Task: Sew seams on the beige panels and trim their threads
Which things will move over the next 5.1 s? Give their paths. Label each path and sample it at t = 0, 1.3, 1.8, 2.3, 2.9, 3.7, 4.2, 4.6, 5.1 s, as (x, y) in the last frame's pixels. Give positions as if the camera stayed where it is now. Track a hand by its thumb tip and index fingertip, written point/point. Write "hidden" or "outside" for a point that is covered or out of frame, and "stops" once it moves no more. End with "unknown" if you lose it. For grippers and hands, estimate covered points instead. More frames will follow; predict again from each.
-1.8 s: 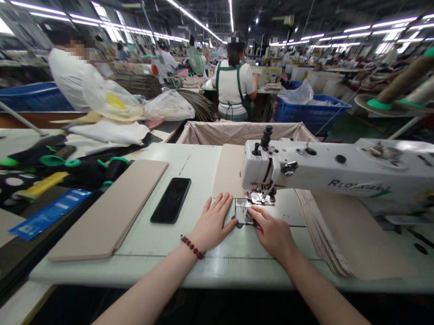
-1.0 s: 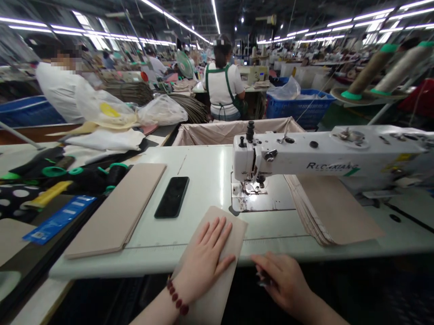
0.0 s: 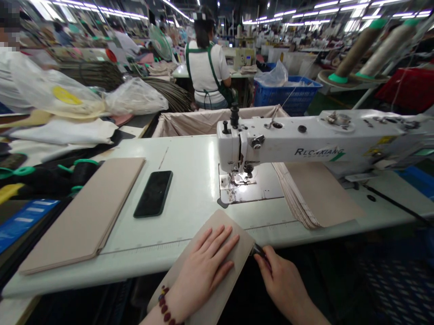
beige fabric panel: (203, 275) (86, 204) (93, 207) stops
beige fabric panel: (319, 192) (319, 192) (319, 192) (216, 259) (212, 241) (217, 235) (218, 228) (216, 217) (214, 198)
dark thread snips: (261, 253) hidden hidden hidden (237, 201) stops
left hand: (231, 262)/(240, 238) (75, 183)/(84, 189) (90, 180)/(72, 194) (225, 250)/(231, 222) (217, 218)/(220, 196) (223, 210)/(225, 191) (219, 207)/(223, 192) unknown

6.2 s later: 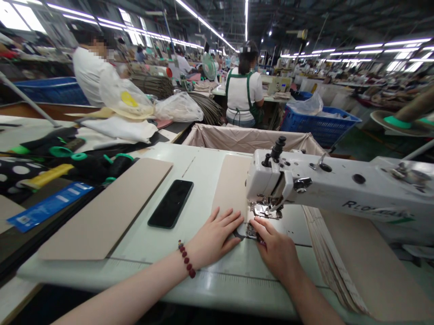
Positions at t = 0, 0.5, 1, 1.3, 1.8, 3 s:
beige fabric panel: (233, 190) (233, 180) (232, 180) (233, 181) (233, 182) (216, 315)
dark thread snips: (259, 239) (260, 240) (259, 239) (258, 238) (255, 238) outside
left hand: (240, 240)/(248, 218) (241, 227)/(246, 207) (241, 228)/(246, 208) (241, 228)/(246, 209) (241, 229)/(243, 206) (232, 312)/(243, 274)
right hand: (264, 239)/(251, 221) (263, 239)/(251, 221) (263, 239)/(251, 221) (263, 239)/(251, 221) (261, 239)/(251, 222) outside

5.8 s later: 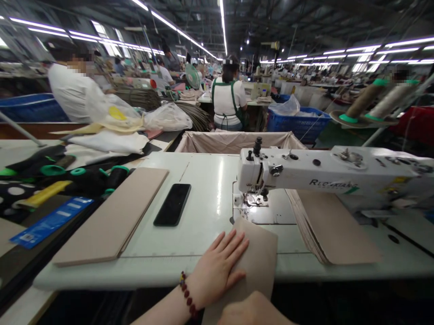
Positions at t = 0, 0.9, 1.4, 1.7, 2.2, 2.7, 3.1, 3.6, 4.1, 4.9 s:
beige fabric panel: (245, 273) (228, 256) (228, 257) (228, 256) (228, 249) (226, 233) (226, 217) (226, 200) (226, 187) (226, 178)
left hand: (245, 275)/(254, 244) (226, 229)/(237, 214) (225, 229)/(237, 216) (225, 228)/(236, 215) (226, 229)/(236, 216) (226, 229)/(236, 217) (226, 229)/(236, 217) (228, 231)/(237, 219) (235, 233)/(242, 214) (237, 218)/(240, 199)
right hand: outside (255, 224)/(244, 210) stops

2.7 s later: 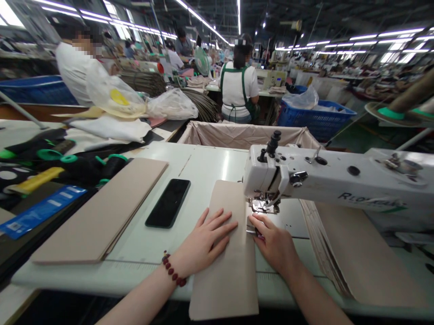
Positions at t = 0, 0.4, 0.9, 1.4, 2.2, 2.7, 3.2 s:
beige fabric panel: (226, 240) (227, 222) (228, 202) (230, 188) (230, 176) (230, 177) (219, 214)
left hand: (227, 238)/(239, 224) (227, 238)/(239, 225) (229, 242)/(240, 227) (237, 245)/(246, 223) (240, 225)/(246, 204) (238, 224)/(245, 205) (231, 206)/(231, 197)
right hand: (259, 234)/(249, 217) (258, 234)/(248, 217) (259, 235)/(249, 217) (259, 234)/(250, 217) (260, 232)/(251, 219) (259, 232)/(252, 221) (256, 240)/(248, 225)

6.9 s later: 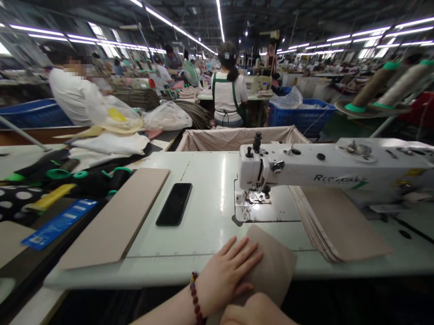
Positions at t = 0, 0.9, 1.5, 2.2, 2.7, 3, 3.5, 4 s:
beige fabric panel: (256, 280) (229, 256) (231, 254) (229, 237) (230, 218) (229, 206) (228, 191) (226, 179)
left hand: (252, 287)/(263, 254) (228, 232)/(234, 215) stops

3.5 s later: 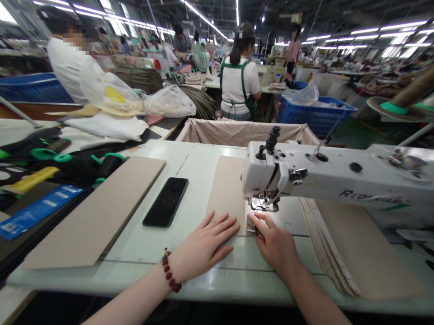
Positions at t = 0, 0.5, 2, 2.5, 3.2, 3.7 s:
beige fabric panel: (229, 192) (228, 179) (229, 176) (227, 185) (213, 289) (209, 292)
dark thread snips: (258, 234) (257, 232) (257, 231) (256, 230) outside (281, 303)
left hand: (233, 248)/(243, 227) (237, 229)/(246, 211) (236, 218)/(245, 204) (233, 208)/(234, 196) (222, 297)/(236, 268) (220, 283)/(237, 264)
right hand: (261, 233)/(250, 214) (261, 232)/(251, 215) (260, 232)/(251, 217) (258, 232)/(252, 217) (286, 324)/outside (276, 306)/(280, 322)

